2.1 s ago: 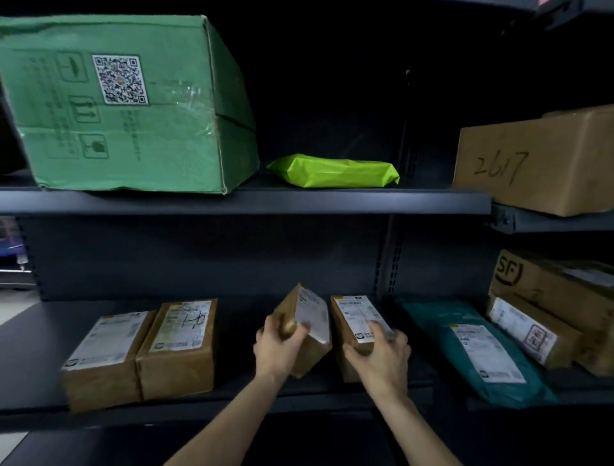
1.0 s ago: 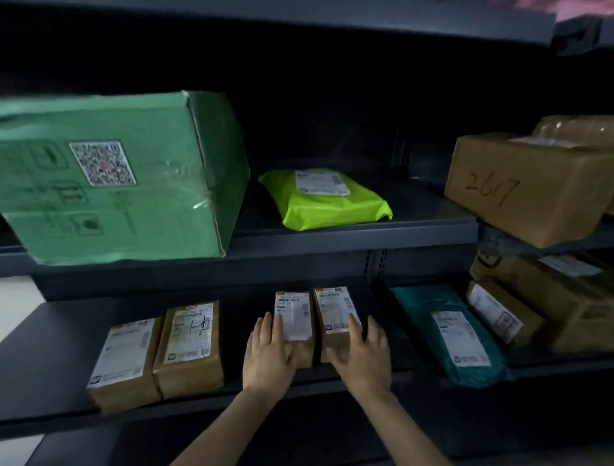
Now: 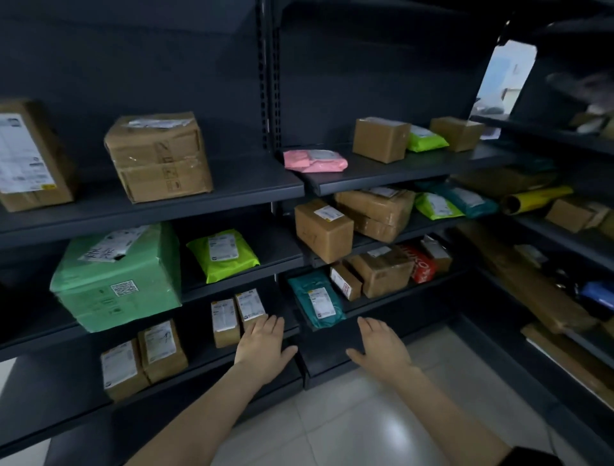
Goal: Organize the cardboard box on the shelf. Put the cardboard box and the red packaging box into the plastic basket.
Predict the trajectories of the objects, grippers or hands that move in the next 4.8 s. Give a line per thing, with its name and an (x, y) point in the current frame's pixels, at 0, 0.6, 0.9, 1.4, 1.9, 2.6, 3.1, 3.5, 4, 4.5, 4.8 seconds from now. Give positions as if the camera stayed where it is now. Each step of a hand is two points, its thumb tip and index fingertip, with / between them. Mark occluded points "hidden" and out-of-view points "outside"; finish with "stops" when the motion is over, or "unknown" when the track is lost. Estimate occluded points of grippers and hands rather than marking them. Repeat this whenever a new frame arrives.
slim cardboard box with red-stamped label: (345, 282) (345, 282) (345, 282) (345, 282) (345, 282) (344, 282) (346, 288) (353, 279) (360, 270) (348, 275) (369, 269)
left hand: (295, 341)/(280, 310) (411, 334)/(385, 308) (418, 316)/(398, 302) (402, 293)/(386, 286) (356, 306)/(341, 298) (329, 309)/(314, 302) (335, 302)/(323, 295) (359, 287)/(354, 287) (364, 274)/(365, 271) (352, 278)/(355, 276) (375, 277)/(368, 273)
right hand: (345, 345)/(358, 311) (449, 338)/(450, 301) (450, 316)/(448, 288) (431, 286)/(426, 268) (375, 296)/(370, 283) (346, 288)/(347, 277) (357, 293)/(356, 287) (375, 286)/(373, 278) (400, 266)/(401, 258) (390, 274)/(387, 266) (399, 277)/(398, 266)

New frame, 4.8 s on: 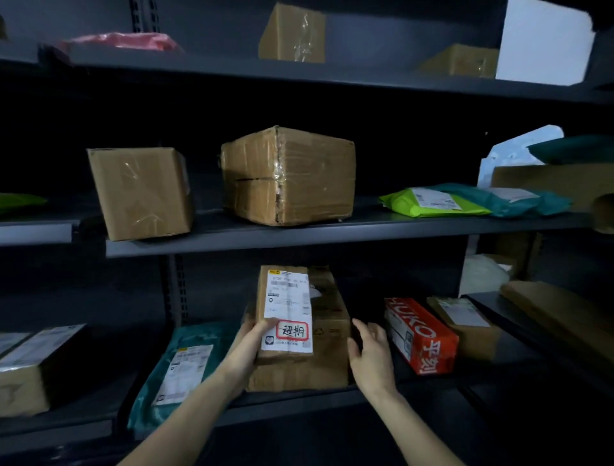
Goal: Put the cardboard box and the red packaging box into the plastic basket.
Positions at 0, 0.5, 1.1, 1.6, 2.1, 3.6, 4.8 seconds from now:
slim cardboard box with red-stamped label: (285, 311) (390, 348) (379, 342) (386, 337) (377, 334) (392, 333) (364, 137)
red packaging box: (420, 334) (417, 331) (413, 329) (420, 346) (419, 345) (437, 328) (505, 131)
left hand: (277, 321)/(278, 318) (389, 352)/(390, 356) (380, 346)/(375, 352) (382, 338)/(381, 343) (374, 335)/(376, 339) (387, 341)/(374, 328) (346, 133)/(303, 150)
right hand: (349, 337)/(353, 316) (434, 347)/(446, 326) (437, 336)/(442, 333) (451, 336)/(448, 346) (447, 341)/(470, 321) (453, 348)/(460, 335) outside/(608, 94)

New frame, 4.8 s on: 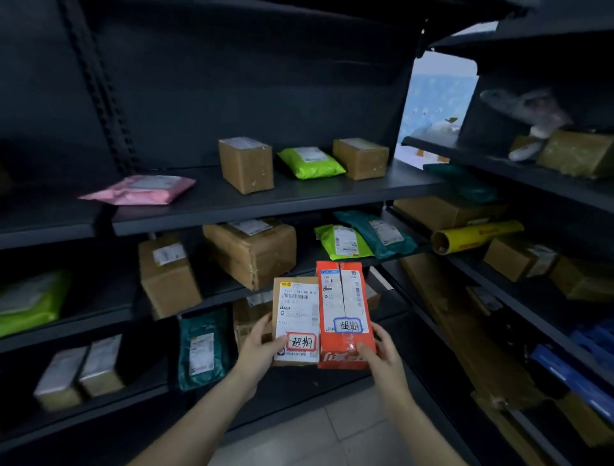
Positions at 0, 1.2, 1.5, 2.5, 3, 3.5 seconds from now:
red packaging box: (343, 314) outside hidden hidden hidden hidden
right hand: (353, 342)/(362, 323) outside unknown

